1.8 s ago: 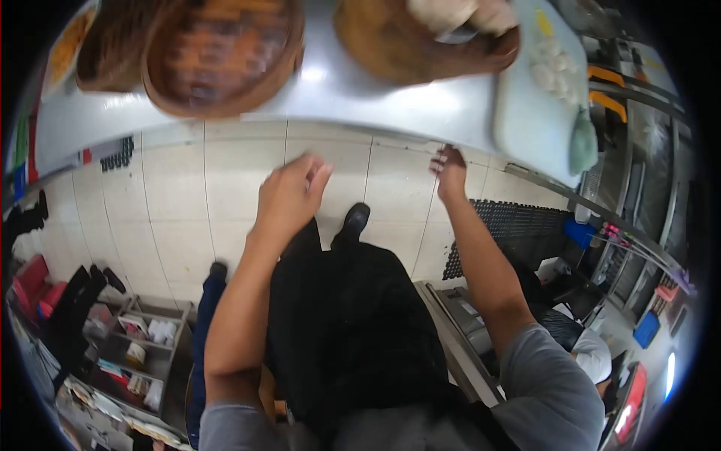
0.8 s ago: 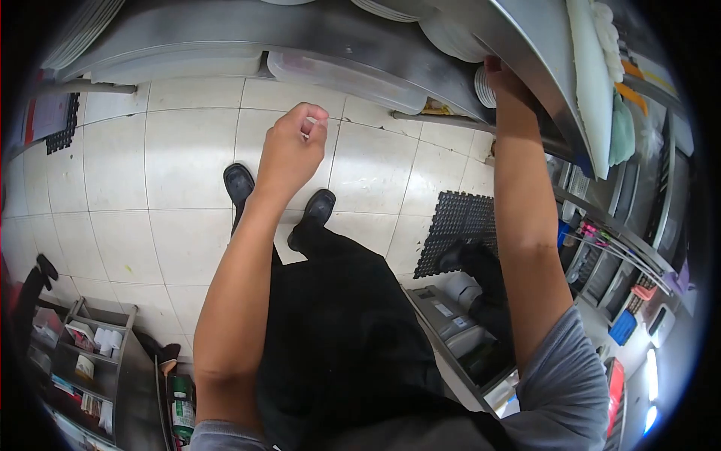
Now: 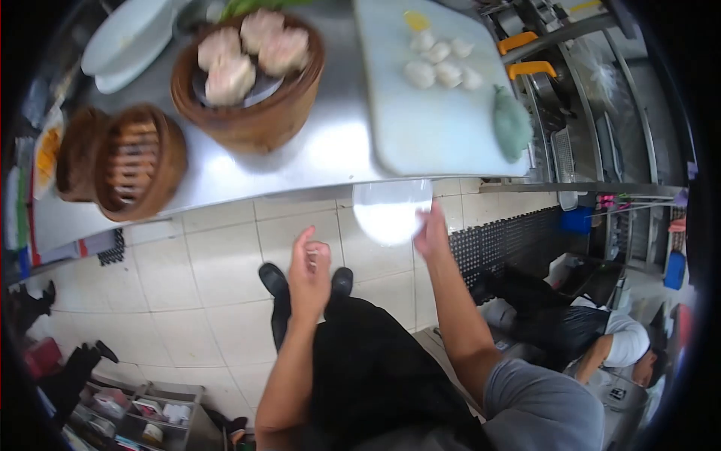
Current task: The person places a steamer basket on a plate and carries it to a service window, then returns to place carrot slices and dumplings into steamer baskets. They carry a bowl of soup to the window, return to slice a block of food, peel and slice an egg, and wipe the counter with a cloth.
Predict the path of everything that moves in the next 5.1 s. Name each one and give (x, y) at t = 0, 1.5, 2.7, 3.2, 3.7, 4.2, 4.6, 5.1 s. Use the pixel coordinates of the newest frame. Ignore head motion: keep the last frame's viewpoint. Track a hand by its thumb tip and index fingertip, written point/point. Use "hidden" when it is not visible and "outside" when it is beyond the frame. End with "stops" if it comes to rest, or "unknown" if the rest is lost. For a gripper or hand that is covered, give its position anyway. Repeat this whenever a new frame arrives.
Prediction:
white plate: (392, 210) (509, 101) (499, 93) (499, 93) (499, 93) (499, 93) (499, 93) (487, 108)
white plate: (392, 207) (416, 126) stops
bamboo steamer basket of white dumplings: hidden hidden hidden hidden hidden hidden (542, 25) (525, 67)
bamboo steamer basket of white dumplings: hidden hidden hidden hidden hidden hidden (536, 54) (521, 97)
left hand: (326, 247)/(318, 230) (434, 211)/(413, 182) unknown
right hand: (418, 205)/(419, 183) (524, 120)/(525, 121) (576, 108)/(577, 111) outside outside outside (555, 74)/(570, 46) (535, 121)/(532, 122)

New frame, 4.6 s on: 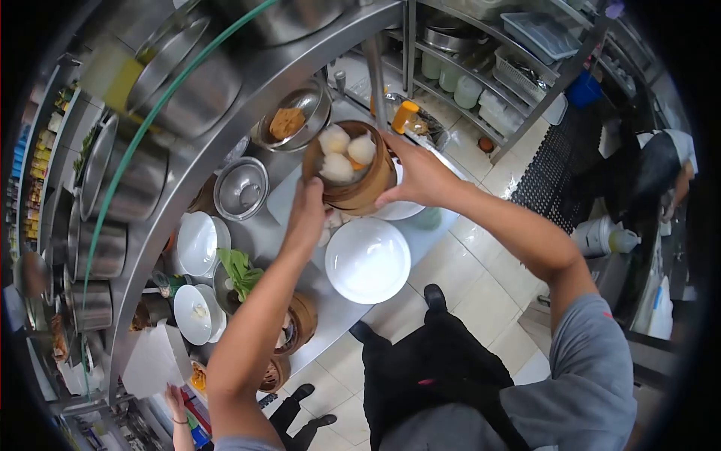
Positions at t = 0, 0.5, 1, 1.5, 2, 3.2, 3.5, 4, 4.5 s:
white plate: (401, 198) (399, 195) (394, 182) (402, 180) (396, 234) outside outside outside outside
bamboo steamer basket of white dumplings: (345, 158) (388, 156) (396, 150) (376, 147) (380, 232) outside outside outside outside
bamboo steamer basket of white dumplings: (360, 196) (399, 190) (406, 185) (410, 177) (409, 247) outside outside outside outside
left hand: (312, 171)/(314, 168) (361, 167)/(360, 164) (363, 161)/(357, 168) (328, 156)/(323, 162) (330, 266)/(324, 252) outside outside outside outside
right hand: (377, 205)/(378, 129) (430, 175)/(436, 164) (426, 162)/(426, 161) (443, 153)/(435, 148) (429, 190)/(417, 184) outside outside outside outside

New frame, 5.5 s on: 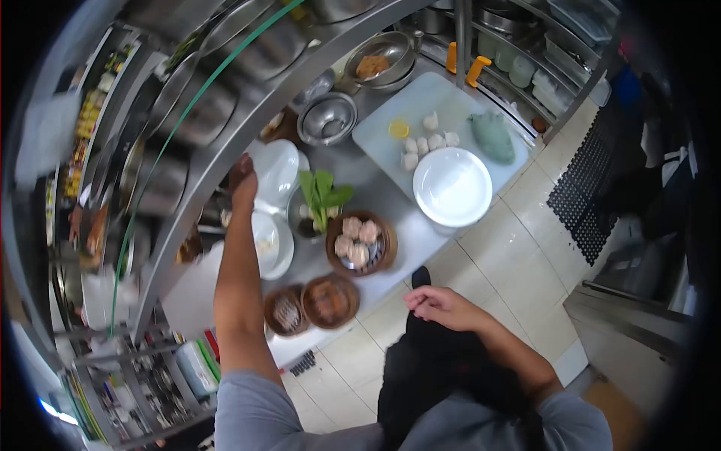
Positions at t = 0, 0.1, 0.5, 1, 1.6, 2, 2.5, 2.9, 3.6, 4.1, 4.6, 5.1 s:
white plate: (452, 187) (452, 187) (452, 187) (452, 187) (452, 187) (452, 187) (452, 187) (475, 218) outside outside hidden hidden
stacked bamboo steamers of white dumplings: (279, 124) (279, 124) hidden hidden hidden (331, 117) (442, 182) (464, 207) outside outside hidden hidden
left hand: (248, 159)/(248, 155) (249, 137)/(248, 137) (251, 118)/(254, 123) (254, 122)/(258, 128) (248, 116)/(262, 121) (298, 101)/(314, 112) (411, 178)/(415, 188) (430, 224)/(429, 215) outside outside outside (327, 370)/(328, 369)
right hand: (417, 305)/(406, 296) (431, 266)/(417, 257) (323, 100)/(318, 102) (267, 112)/(265, 112) (268, 103)/(269, 102) (358, 77)/(363, 88) (476, 151)/(466, 150) (500, 184)/(483, 175) outside outside (451, 402)/(447, 390) (507, 305)/(511, 299)

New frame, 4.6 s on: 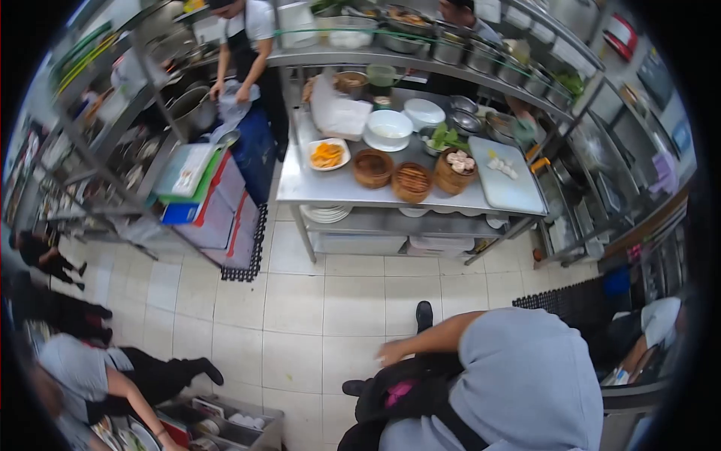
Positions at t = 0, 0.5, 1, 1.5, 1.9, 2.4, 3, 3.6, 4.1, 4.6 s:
white takeaway box: (339, 113) (339, 113) (363, 95) (400, 81) (409, 71) (395, 79) hidden hidden hidden hidden
orange-brown block of food: (499, 124) (499, 124) (499, 124) (499, 124) (499, 124) (499, 124) (502, 125) (508, 154) (512, 185) (508, 186)
left hand: (253, 444)/(248, 443) (383, 214)/(378, 218) (393, 109)/(388, 106) (442, 87)/(438, 81) (433, 88)/(428, 84) (429, 97)/(418, 99) (508, 122)/(505, 115) (508, 125)/(504, 118) (519, 181)/(512, 165) (497, 21)/(495, 21)
right hand: (402, 360)/(397, 353) (484, 300)/(483, 305) (497, 233)/(488, 233) (497, 234)/(490, 234) (468, 343)/(463, 348) (463, 327)/(456, 331) (485, 311)/(479, 315) (549, 206)/(548, 204) (526, 170)/(524, 166) (544, 133)/(541, 129)

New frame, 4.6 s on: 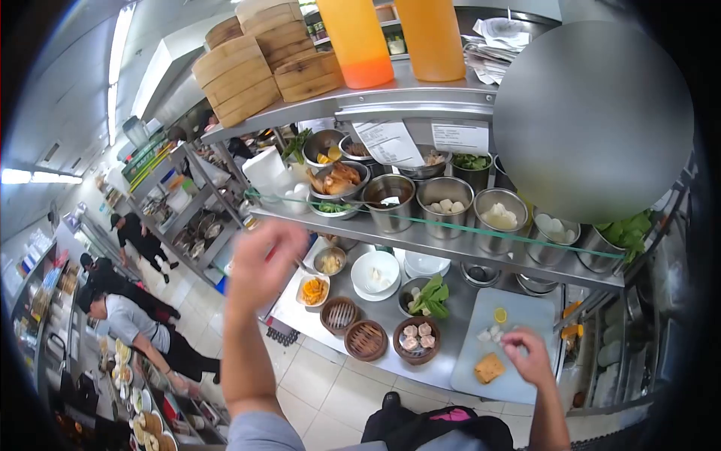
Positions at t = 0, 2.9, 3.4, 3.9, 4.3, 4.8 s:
perforated metal steamer liner: hidden hidden hidden hidden (350, 333) (365, 341)

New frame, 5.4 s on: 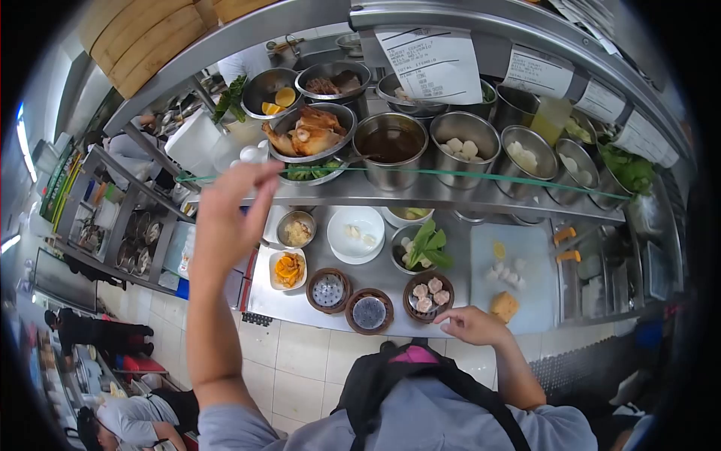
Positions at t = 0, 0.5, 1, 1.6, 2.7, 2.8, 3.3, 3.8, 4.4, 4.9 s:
steel bowl of brown meat: (332, 82) (332, 82) (335, 80) (379, 75) hidden hidden hidden hidden hidden (403, 86)
handful of carrot slices: hidden hidden hidden (342, 93) (342, 93) (342, 93) (349, 95) (342, 90) (340, 77) (223, 132)
left hand: (270, 182)/(276, 166) (267, 84)/(274, 81) (308, 73)/(305, 78) (368, 49)/(370, 54) (342, 102)/(352, 104) (339, 102)/(350, 105) (339, 104)/(341, 105) (343, 97)/(342, 100) (341, 75)/(347, 75) (226, 131)/(232, 120)
right hand: (444, 325)/(439, 318) (458, 325)/(455, 310) (429, 339)/(429, 324) (427, 333)/(428, 315) (439, 337)/(443, 323) (439, 338)/(442, 325) (435, 339)/(439, 325) (435, 342)/(438, 328) (436, 341)/(438, 328) (396, 328)/(391, 314)

